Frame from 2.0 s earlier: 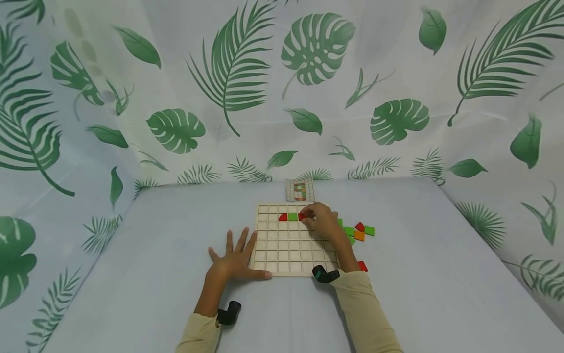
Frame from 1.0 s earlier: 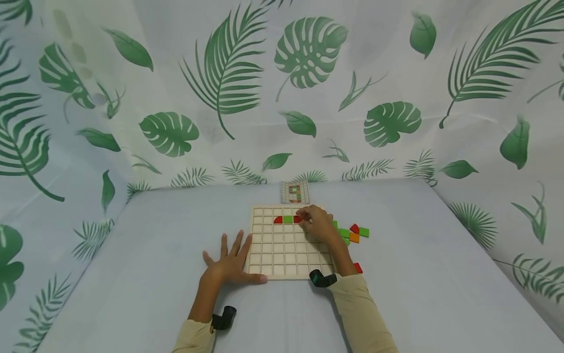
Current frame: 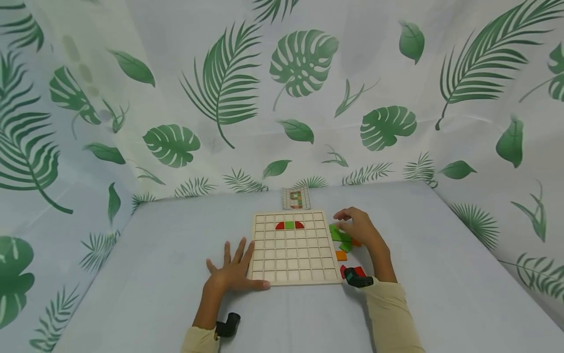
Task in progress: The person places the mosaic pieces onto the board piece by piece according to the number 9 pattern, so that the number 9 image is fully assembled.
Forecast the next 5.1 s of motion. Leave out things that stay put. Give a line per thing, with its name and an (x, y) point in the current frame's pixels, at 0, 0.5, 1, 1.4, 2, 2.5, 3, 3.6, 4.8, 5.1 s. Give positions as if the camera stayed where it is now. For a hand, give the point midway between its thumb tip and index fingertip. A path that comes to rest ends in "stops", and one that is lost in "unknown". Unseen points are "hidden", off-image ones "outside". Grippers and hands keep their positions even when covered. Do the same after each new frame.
green square tile: (334, 228) (334, 228) (334, 228) (333, 228) (333, 226) (333, 226) (334, 223) (318, 222) (281, 231) (280, 232)
right hand: (345, 220) (344, 226) (345, 228) (344, 227) (343, 225) (342, 224) (343, 223) (327, 221) (290, 230) (289, 230)

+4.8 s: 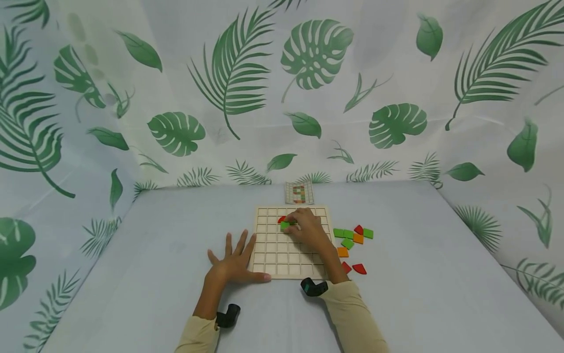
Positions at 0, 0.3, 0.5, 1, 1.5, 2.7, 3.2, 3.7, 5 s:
right hand: (293, 225) (292, 225) (291, 226) (291, 226) (291, 227) (291, 228) (293, 227) (302, 223) (339, 222)

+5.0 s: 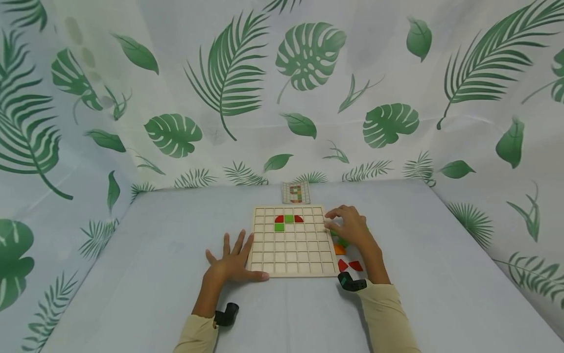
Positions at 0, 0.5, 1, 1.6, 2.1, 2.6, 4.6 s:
green square tile: hidden (335, 231) (335, 230) (334, 228) (329, 222) (312, 223) (300, 227)
right hand: (335, 221) (343, 228) (344, 230) (342, 228) (337, 221) (320, 222) (308, 227)

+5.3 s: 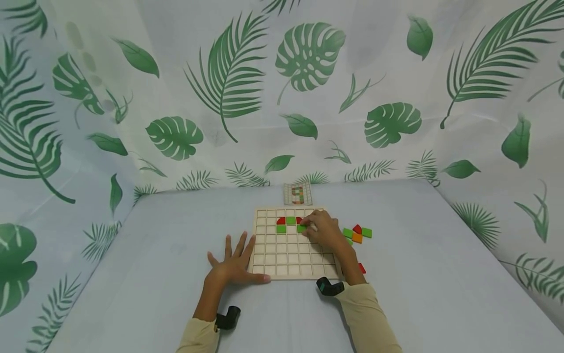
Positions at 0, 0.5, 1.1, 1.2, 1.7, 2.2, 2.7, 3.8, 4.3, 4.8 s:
right hand: (310, 228) (311, 227) (327, 223) (332, 223) (353, 222) (363, 223) (364, 226) (361, 224) stops

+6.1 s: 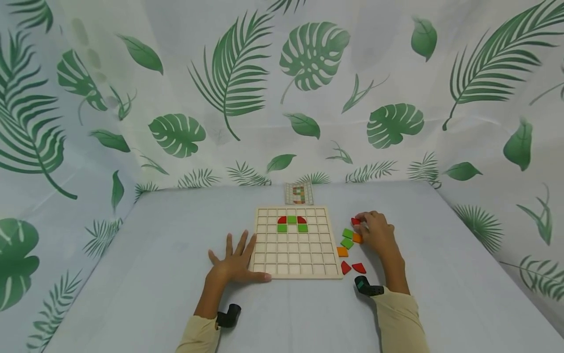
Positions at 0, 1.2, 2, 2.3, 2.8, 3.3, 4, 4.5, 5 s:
red quarter-circle tile: (356, 222) (306, 226) (286, 235) stops
right hand: (365, 223) (314, 228) (294, 235) (292, 235) (291, 236) (291, 236) (293, 236) (295, 236) (300, 233)

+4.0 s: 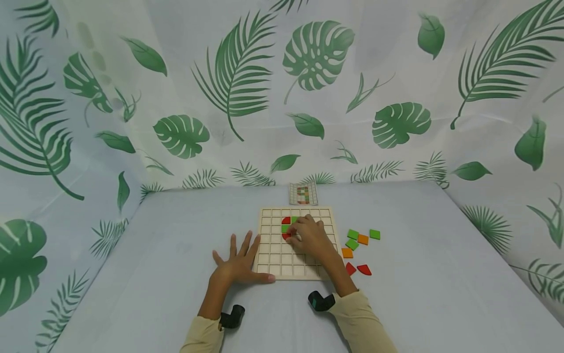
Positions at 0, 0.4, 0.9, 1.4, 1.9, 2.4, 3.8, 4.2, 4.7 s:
right hand: (297, 237) (299, 237) (304, 234) (312, 232) (320, 230) (333, 229) (362, 234) stops

